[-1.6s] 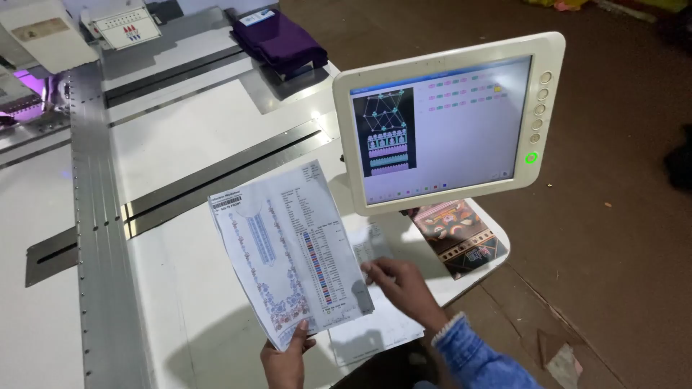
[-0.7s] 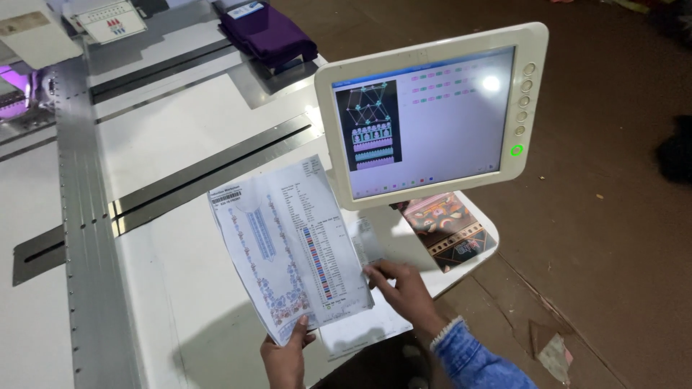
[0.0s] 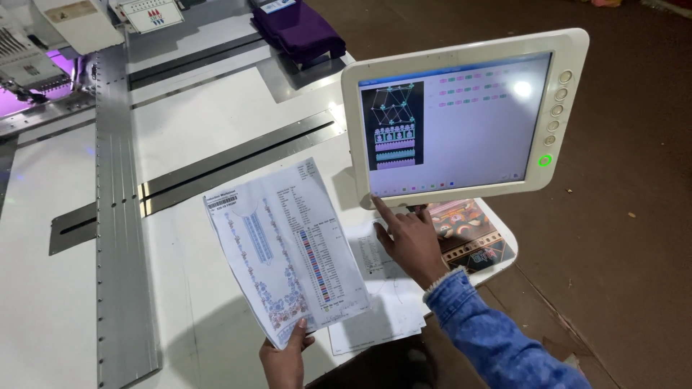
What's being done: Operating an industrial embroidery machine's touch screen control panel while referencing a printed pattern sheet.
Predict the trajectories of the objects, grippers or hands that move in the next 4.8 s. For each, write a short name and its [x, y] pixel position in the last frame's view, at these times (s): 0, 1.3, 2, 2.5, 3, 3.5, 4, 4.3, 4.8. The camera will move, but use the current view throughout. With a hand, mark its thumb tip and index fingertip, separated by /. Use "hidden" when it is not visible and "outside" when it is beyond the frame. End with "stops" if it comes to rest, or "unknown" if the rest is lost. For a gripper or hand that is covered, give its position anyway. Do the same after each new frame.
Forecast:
printed embroidery pattern sheet: [287, 253] [289, 251] [297, 249] [302, 248] [288, 252] [295, 249] [301, 247] [292, 249] [289, 251]
right hand: [377, 226]/[375, 194] [386, 230]/[386, 201] [372, 256]/[368, 266] [367, 273]/[366, 278] [379, 228]/[379, 193] [361, 269]/[359, 268] [364, 285]/[372, 297] [386, 244]/[388, 216] [388, 221]/[391, 191]

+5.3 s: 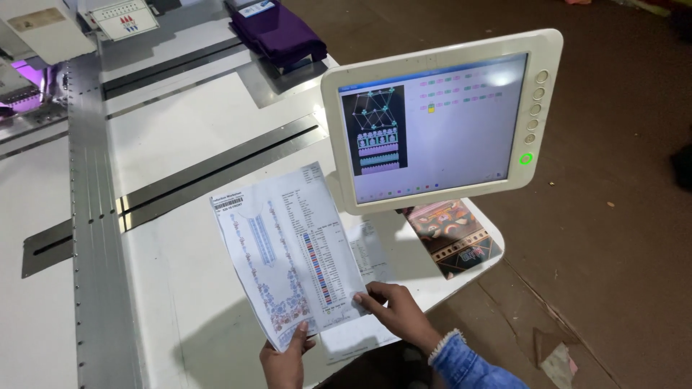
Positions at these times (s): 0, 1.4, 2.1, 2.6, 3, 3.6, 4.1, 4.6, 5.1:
right hand: [356, 295]/[370, 311] [365, 234]/[363, 199] [359, 290]/[364, 301] [372, 252]/[372, 221] [369, 232]/[368, 203] [379, 233]/[376, 203] [375, 235]/[375, 222] [356, 281]/[359, 290] [371, 230]/[365, 198]

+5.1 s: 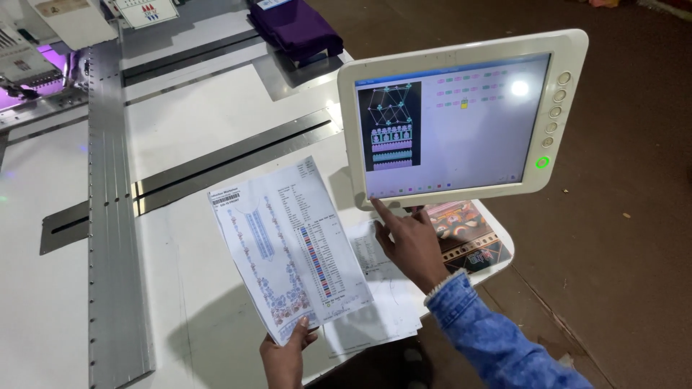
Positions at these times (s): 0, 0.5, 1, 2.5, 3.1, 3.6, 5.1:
printed embroidery pattern sheet: [290, 250] [295, 248] [305, 245] [300, 249] [288, 254] [299, 252] [301, 247]
right hand: [379, 227]/[374, 195] [354, 269]/[357, 280] [365, 275]/[369, 288] [359, 290]/[367, 304] [376, 226]/[375, 194] [361, 273]/[361, 265] [375, 253]/[372, 250]

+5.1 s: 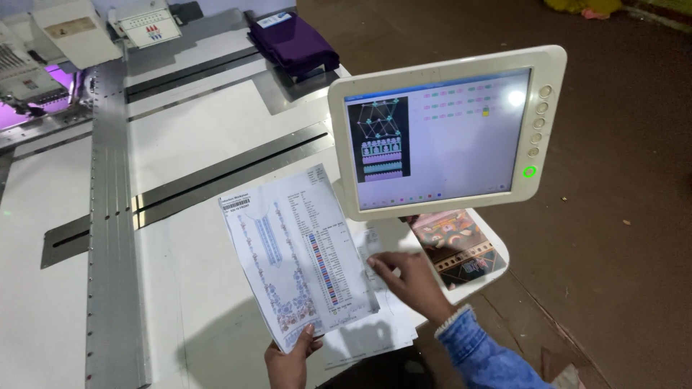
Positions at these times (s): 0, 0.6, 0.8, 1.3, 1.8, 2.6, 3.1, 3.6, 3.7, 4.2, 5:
printed embroidery pattern sheet: [298, 257] [325, 258] [323, 258] [307, 260] [317, 260] [311, 264] [315, 261] [302, 266] [299, 267] [297, 266] [290, 252]
left hand: [310, 324]/[300, 328] [324, 321]/[316, 316] [318, 320]/[306, 311] [307, 325]/[298, 319] [315, 325]/[305, 318] [313, 329]/[298, 321] [317, 328]/[308, 321] [306, 331]/[297, 327] [304, 331]/[293, 328] [303, 333]/[292, 329] [309, 317]/[296, 317]
right hand: [370, 262]/[368, 259] [383, 280]/[382, 283] [387, 273]/[384, 264] [372, 236]/[368, 205] [370, 278]/[381, 292] [387, 237]/[385, 204] [368, 284]/[367, 288] [371, 260]/[369, 239] [373, 247]/[369, 219] [365, 242]/[367, 207] [476, 223]/[482, 190]

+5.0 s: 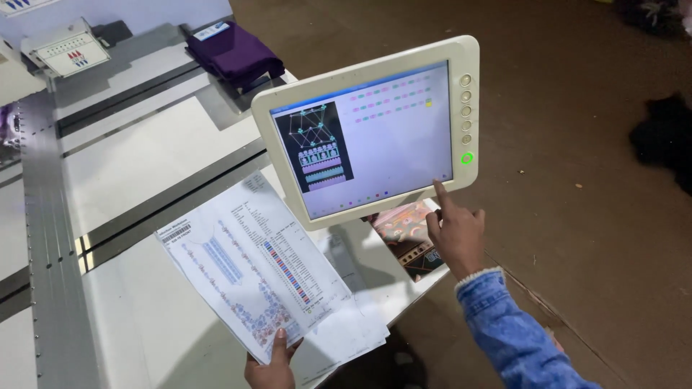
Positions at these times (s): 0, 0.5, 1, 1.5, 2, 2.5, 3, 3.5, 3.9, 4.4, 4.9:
printed embroidery pattern sheet: [255, 267] [250, 272] [236, 284] [220, 294] [225, 287] [231, 282] [234, 281] stops
left hand: [282, 330]/[269, 332] [281, 336]/[268, 338] [271, 348]/[259, 348] [259, 358]/[246, 357] [257, 352]/[247, 351] [261, 348]/[251, 347] stops
right hand: [434, 212]/[436, 180] [414, 228]/[422, 199] [378, 238]/[383, 206] [347, 240]/[347, 207] [359, 245]/[356, 213] [363, 249]/[356, 213] [362, 243]/[360, 208] [364, 247]/[365, 209] [365, 249]/[364, 207] [371, 240]/[373, 202] [371, 244]/[373, 203]

